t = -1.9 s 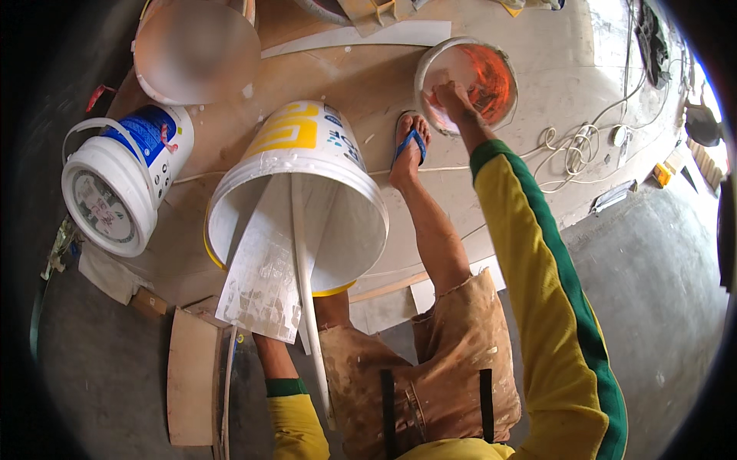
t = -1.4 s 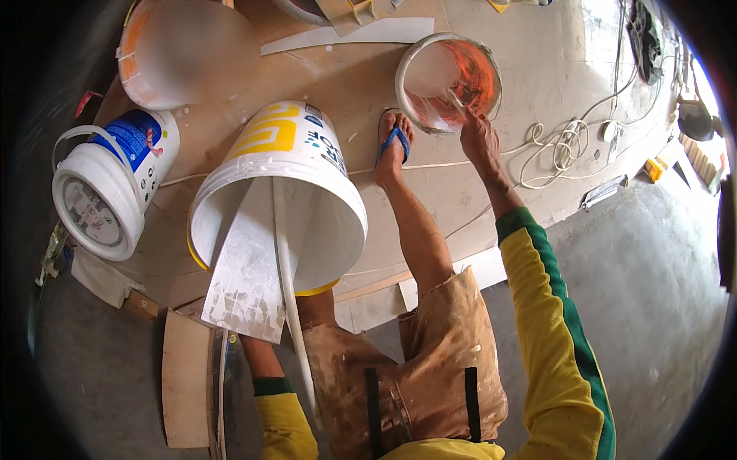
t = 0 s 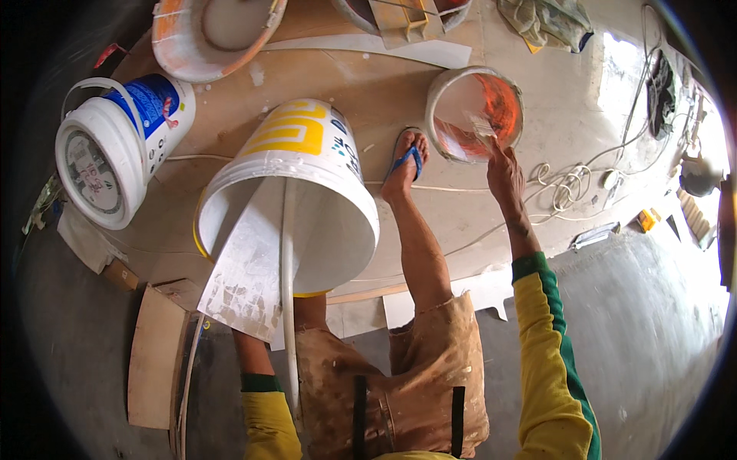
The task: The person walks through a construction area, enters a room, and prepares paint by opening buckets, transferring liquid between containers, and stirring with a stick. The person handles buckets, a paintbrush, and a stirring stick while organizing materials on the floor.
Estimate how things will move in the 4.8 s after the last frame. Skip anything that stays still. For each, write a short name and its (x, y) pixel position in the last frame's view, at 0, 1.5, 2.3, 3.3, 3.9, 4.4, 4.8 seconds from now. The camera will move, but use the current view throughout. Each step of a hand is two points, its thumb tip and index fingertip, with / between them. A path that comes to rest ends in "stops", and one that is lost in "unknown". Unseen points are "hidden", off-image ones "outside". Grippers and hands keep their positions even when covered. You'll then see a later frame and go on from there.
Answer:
white pipe stirring stick: hidden hidden (361, 324) (361, 324) (361, 324) (361, 324) (252, 331)
wide wooden-handled paintbrush: (487, 135) (435, 123) (471, 161) (462, 184) (248, 13) hidden hidden
right hand: (495, 160)/(496, 140) (394, 151)/(426, 133) (443, 186)/(440, 176) (439, 225)/(435, 221) (251, 20)/(260, 31) (281, 256)/(293, 251) (283, 238)/(302, 233)

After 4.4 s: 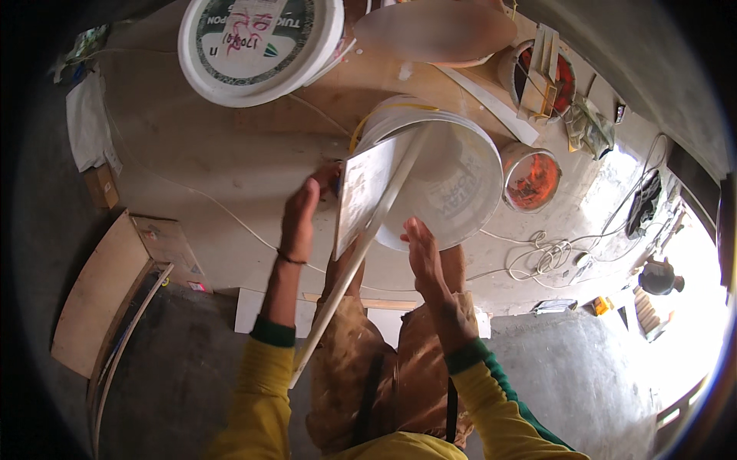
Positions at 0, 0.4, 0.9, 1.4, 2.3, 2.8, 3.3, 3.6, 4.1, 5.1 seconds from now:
large white bucket with yellow handle: (428, 175) (428, 175) (428, 175) (428, 175) (421, 186) (424, 199) (426, 201) (429, 202) (413, 202) (424, 176)
rectangular tile: (368, 190) (397, 187) (425, 200) (460, 208) (468, 215) (481, 232) (497, 247) (509, 264) (512, 256) (574, 236)
white pipe stirring stick: (355, 255) (370, 275) (373, 287) (455, 321) (496, 341) (515, 361) (513, 373) (491, 378) (488, 363) (547, 317)
left hand: (311, 181)/(331, 170) (364, 233)/(381, 220) (408, 240)/(401, 216) (441, 239)/(447, 234) (354, 135)/(356, 141) (362, 126)/(366, 133) (366, 130)/(368, 136) (371, 153)/(368, 157) (359, 168)/(356, 168) (390, 185)/(365, 185)
right hand: (411, 218)/(403, 221) (419, 204)/(406, 210) (394, 236)/(389, 231) (460, 258)/(461, 240) (485, 276)/(487, 294) (502, 286)/(502, 297) (509, 296)/(507, 300) (505, 296)/(502, 301) (510, 305)/(518, 271) (573, 272)/(565, 270)

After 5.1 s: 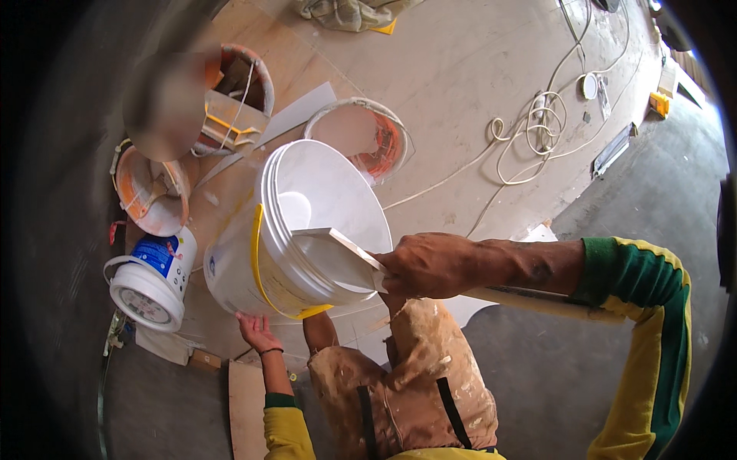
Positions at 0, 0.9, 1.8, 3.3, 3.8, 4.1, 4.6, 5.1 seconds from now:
large white bucket with yellow handle: (299, 233) (293, 228) (290, 230) (304, 217) (315, 207) (319, 196) (312, 209) (289, 219)
rectangular tile: (340, 255) (378, 208) (392, 187) (418, 148) (426, 134) (430, 125) (425, 141) (364, 254)
white pipe stirring stick: (495, 294) hidden hidden (540, 121) (530, 97) (528, 87) (536, 170) (523, 292)
left hand: (236, 316)/(242, 312) (236, 331)/(239, 327) (232, 340)/(235, 338) (253, 348)/(258, 366) (270, 352)/(272, 368) (274, 350)/(278, 363) (256, 350)/(268, 355) (242, 302)/(252, 297)
right hand: (395, 289)/(396, 283) (433, 231)/(435, 229) (440, 206)/(449, 212) (455, 164)/(463, 162) (461, 144)/(463, 143) (463, 138)/(465, 135) (458, 156)/(463, 153) (414, 281)/(426, 272)

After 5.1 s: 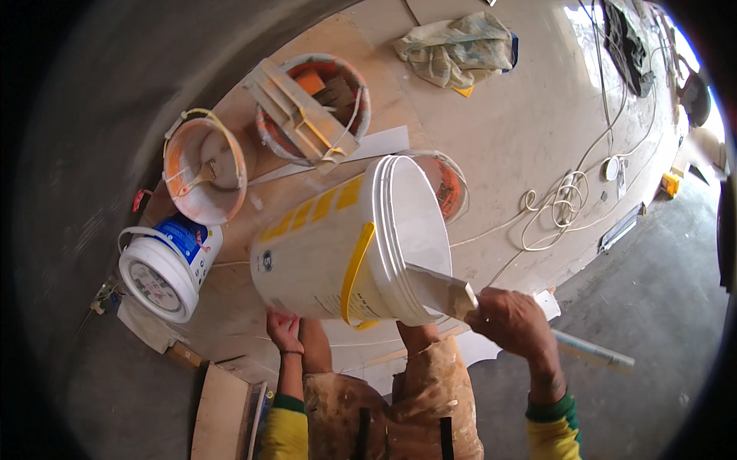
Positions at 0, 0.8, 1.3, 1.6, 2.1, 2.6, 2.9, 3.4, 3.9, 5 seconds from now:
large white bucket with yellow handle: (351, 244) (312, 270) (257, 289) (258, 282) stops
rectangular tile: (440, 290) (297, 315) (232, 290) (216, 302) stops
white pipe stirring stick: (553, 336) (335, 360) (262, 351) (237, 348) (242, 352) stops
paint-stained paintbrush: (221, 155) (221, 155) (221, 155) (221, 155) (224, 149) (227, 143) (176, 162) (232, 190) (338, 297) (230, 161)
left hand: (269, 311)/(278, 308) (277, 283)/(288, 273) (228, 298)/(234, 288) (200, 343)/(212, 333) (290, 388)/(282, 379) (300, 391)/(286, 381) (301, 389)/(286, 379) (285, 382)/(270, 370) (296, 384)/(277, 372) (292, 386)/(275, 372)
right hand: (477, 318)/(486, 312) (325, 362)/(336, 355) (234, 327)/(252, 305) (215, 333)/(241, 318) (203, 233)/(208, 228) (234, 138)/(233, 131) (208, 163)/(203, 153) (265, 208)/(253, 191) (381, 317)/(355, 301) (256, 163)/(236, 156)

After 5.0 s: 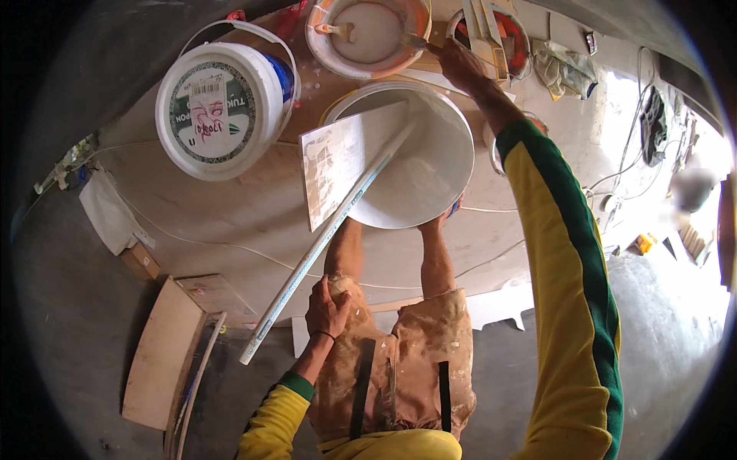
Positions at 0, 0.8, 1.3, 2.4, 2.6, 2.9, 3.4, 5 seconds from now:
rectangular tile: (346, 159) (346, 159) (346, 159) (346, 159) (351, 156) (352, 196) (329, 210) (337, 173)
white pipe stirring stick: (317, 247) (317, 247) (317, 247) (412, 275) (443, 305) (467, 276) (414, 243) (412, 273)
paint-stained paintbrush: (421, 44) (410, 46) (419, 36) (372, 17) stops
left hand: (349, 294)/(326, 276) (344, 295)/(320, 275) (344, 295)/(321, 277) (311, 248)/(305, 237) (325, 187)/(312, 182) (354, 244)/(346, 244) (331, 251)/(323, 256) (330, 203)/(323, 201)
right hand: (445, 60)/(427, 44) (429, 43)/(422, 49) (425, 37)/(421, 40) (399, 306)/(399, 303) (444, 353)/(445, 331) (476, 357)/(486, 326) (439, 295)/(438, 262) (411, 313)/(423, 291)

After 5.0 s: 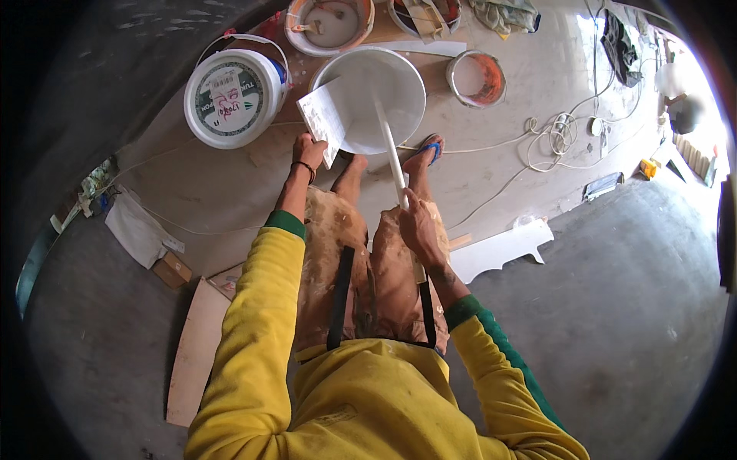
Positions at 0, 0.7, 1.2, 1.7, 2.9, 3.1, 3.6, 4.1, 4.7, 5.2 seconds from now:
white pipe stirring stick: (397, 178) (373, 181) (328, 167) (305, 135) (259, 104) stops
wide wooden-handled paintbrush: (307, 28) (307, 28) (307, 28) (307, 28) (307, 28) (307, 28) (301, 26) (348, 9) (335, 16) (363, 7)
left hand: (325, 142)/(320, 143) (309, 177)/(312, 178) (290, 205)/(291, 200) (247, 164)/(239, 144) (322, 215)/(325, 214) (370, 210)/(362, 207) (394, 217)/(373, 214) (389, 215)/(368, 206) (340, 198)/(331, 196) (321, 150)/(315, 156)
right hand: (404, 210)/(409, 190) (376, 229)/(368, 220) (447, 260)/(443, 252) (457, 278)/(455, 269) (496, 143)/(489, 140) (446, 60)/(449, 61) (301, 31)/(300, 28) (357, 11)/(357, 10) (354, 17)/(353, 13) (385, 19)/(388, 22)

